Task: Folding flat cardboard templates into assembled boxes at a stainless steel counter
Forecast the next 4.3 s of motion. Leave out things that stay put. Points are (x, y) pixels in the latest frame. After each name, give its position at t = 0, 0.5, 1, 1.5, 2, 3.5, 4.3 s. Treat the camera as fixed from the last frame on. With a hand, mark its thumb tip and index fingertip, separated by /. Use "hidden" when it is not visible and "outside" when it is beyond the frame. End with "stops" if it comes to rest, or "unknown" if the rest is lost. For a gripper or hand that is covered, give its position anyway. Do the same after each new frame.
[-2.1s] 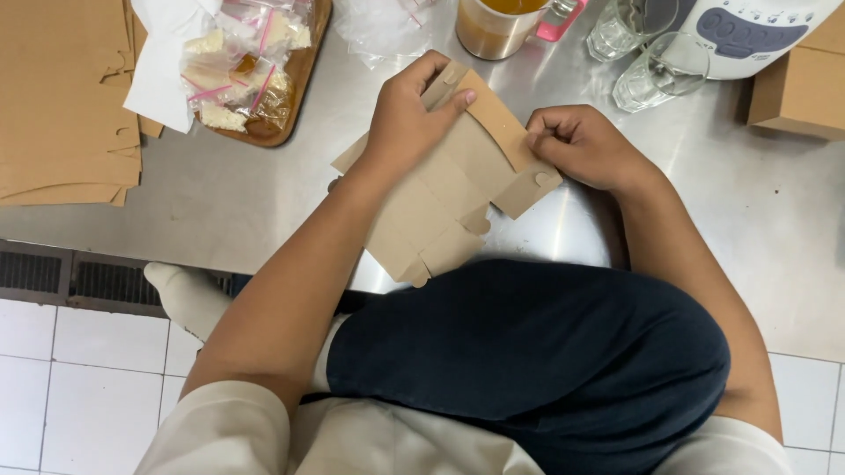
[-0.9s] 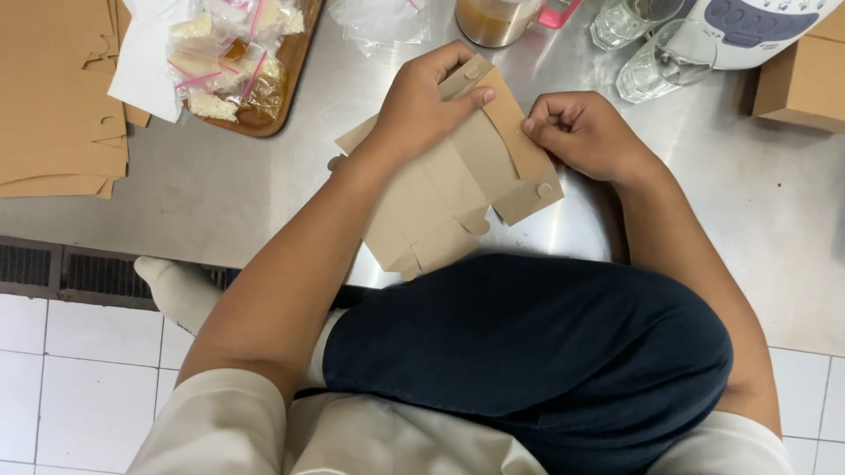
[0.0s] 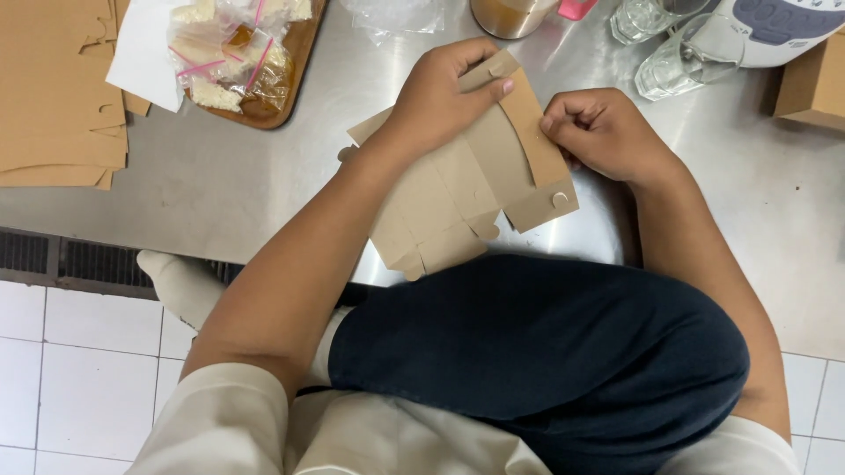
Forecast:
brown cardboard box template: (458, 169) (463, 174) (464, 174) (464, 175) (467, 181) (470, 164) (475, 156)
left hand: (509, 82)/(507, 85) (518, 90)/(511, 94) (520, 91)/(512, 95) (532, 94)/(514, 98) (522, 102)/(522, 110) (514, 88)/(521, 55) (506, 75)/(513, 37)
right hand: (541, 119)/(556, 147) (543, 120)/(551, 138) (542, 109)/(552, 141) (548, 115)/(557, 134) (549, 113)/(555, 127) (549, 115)/(562, 142) (550, 119)/(559, 141)

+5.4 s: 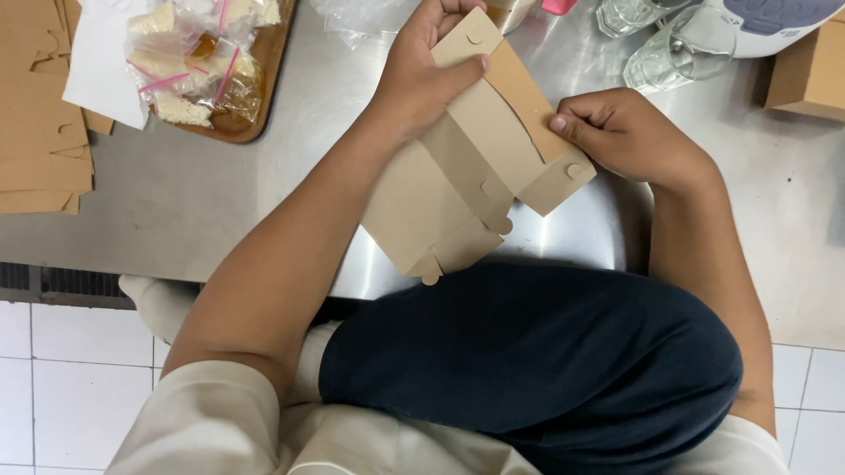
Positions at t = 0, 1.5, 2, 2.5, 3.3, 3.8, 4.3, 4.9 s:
brown cardboard box template: (465, 152) (470, 159) (477, 162) (476, 166) (481, 174) (481, 174) (478, 157) (463, 145)
left hand: (480, 61)/(483, 12) (498, 73)/(495, 36) (502, 77)/(511, 28) (510, 79)/(511, 46) (531, 96)/(530, 67) (532, 100)/(537, 58) (510, 75)/(509, 32) (455, 54)/(450, 22)
right hand: (551, 120)/(569, 154) (547, 119)/(572, 143) (549, 103)/(568, 145) (543, 95)/(574, 130) (546, 83)/(555, 113) (555, 87)/(562, 111) (559, 98)/(573, 123) (553, 102)/(548, 125)

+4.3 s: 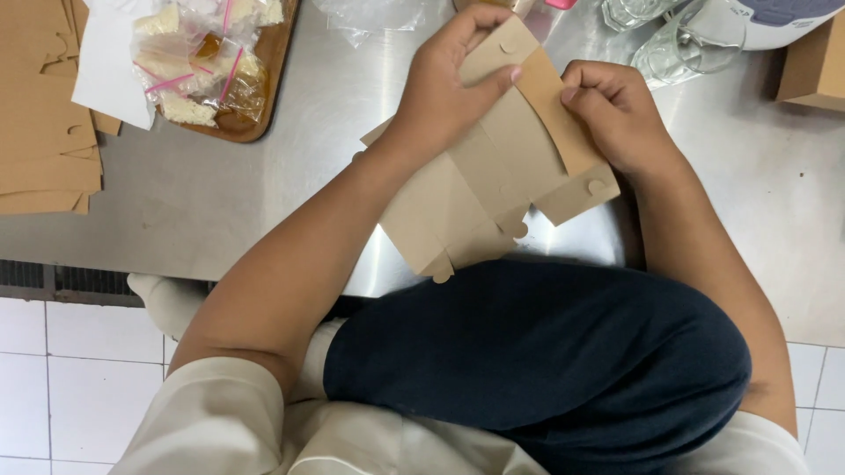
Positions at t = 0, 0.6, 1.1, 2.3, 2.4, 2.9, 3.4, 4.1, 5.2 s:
brown cardboard box template: (483, 153) (468, 141) (395, 167) (387, 148) (393, 151) (394, 151) (405, 144) (386, 136) (389, 127)
left hand: (516, 70)/(515, 26) (460, 49)/(455, 17) (336, 117)/(337, 62) (310, 56)/(319, 74) (315, 56)/(324, 76) (350, 80)/(272, 26) (287, 44)/(300, 63) (272, 40)/(287, 60) (332, 82)/(338, 53)
right hand: (565, 93)/(580, 118) (560, 97)/(554, 120) (494, 90)/(488, 94) (444, 103)/(457, 49) (429, 94)/(456, 29) (474, 31)/(447, 48) (499, 5)/(472, 6) (446, 79)/(450, 92) (430, 123)/(439, 139)

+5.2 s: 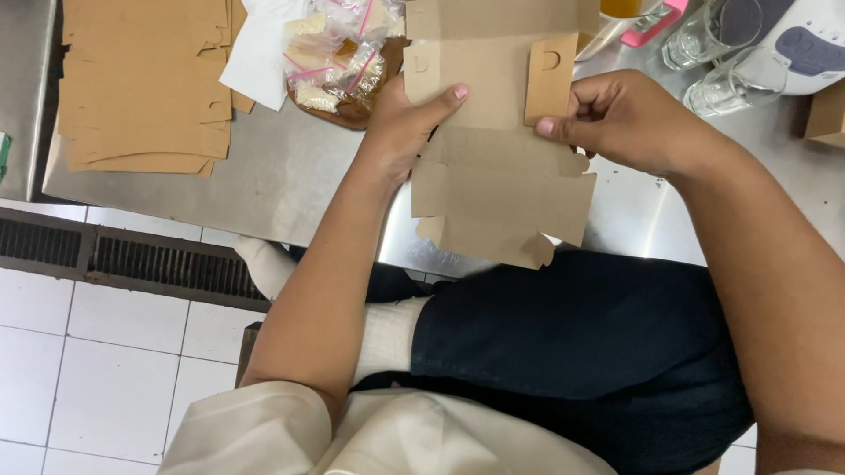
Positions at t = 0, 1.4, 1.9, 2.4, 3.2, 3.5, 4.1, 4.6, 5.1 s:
brown cardboard box template: (499, 129) (501, 147) (502, 149) (498, 141) (494, 147) stops
left hand: (465, 88)/(457, 68) (476, 108)/(468, 82) (478, 109)/(471, 80) (469, 99)/(462, 74) (471, 103)/(467, 77) (472, 105)/(463, 79) (477, 111)/(470, 85) (475, 114)/(468, 87) (473, 109)/(467, 80)
right hand: (539, 128)/(543, 141) (549, 124)/(562, 130) (561, 87)/(584, 150) (541, 153)/(556, 160) (538, 168)/(541, 165) (538, 140)/(574, 179) (544, 126)/(563, 158) (550, 123)/(564, 137) (559, 89)/(578, 142)

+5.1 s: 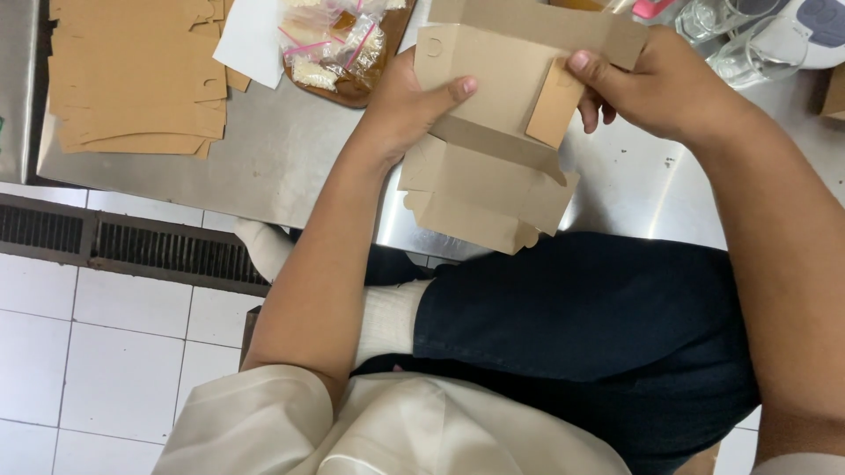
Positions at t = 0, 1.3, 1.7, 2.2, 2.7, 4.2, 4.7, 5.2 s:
right hand: (567, 60)/(586, 117) (543, 117)/(571, 149) (548, 92)/(572, 154) (558, 96)/(583, 121) (566, 60)/(581, 122) (554, 94)/(579, 134) (553, 123)/(570, 127) (562, 76)/(588, 137)

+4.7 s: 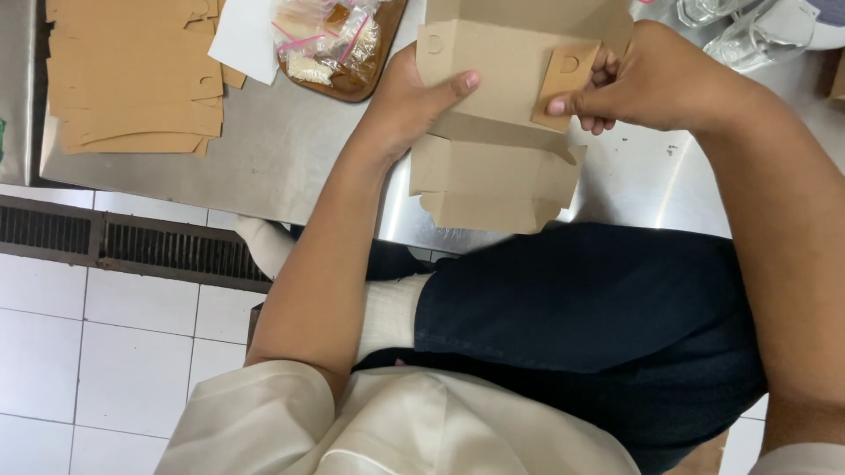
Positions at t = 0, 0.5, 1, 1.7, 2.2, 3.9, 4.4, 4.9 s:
brown cardboard box template: (503, 115) (506, 115) (499, 119) (512, 89) (501, 83) (521, 96) (509, 129) (525, 114)
left hand: (478, 77)/(474, 47) (477, 74)/(473, 46) (481, 80)/(474, 51) (474, 57)/(460, 34) (461, 48)/(451, 21) (472, 57)/(460, 42) (496, 77)/(512, 51) (486, 69)/(484, 44)
right hand: (551, 112)/(568, 116) (558, 64)/(586, 126) (562, 76)/(571, 87) (542, 49)/(564, 6) (608, 18)/outside (607, 23)/outside (540, 101)/(550, 8) (594, 59)/(568, 44)

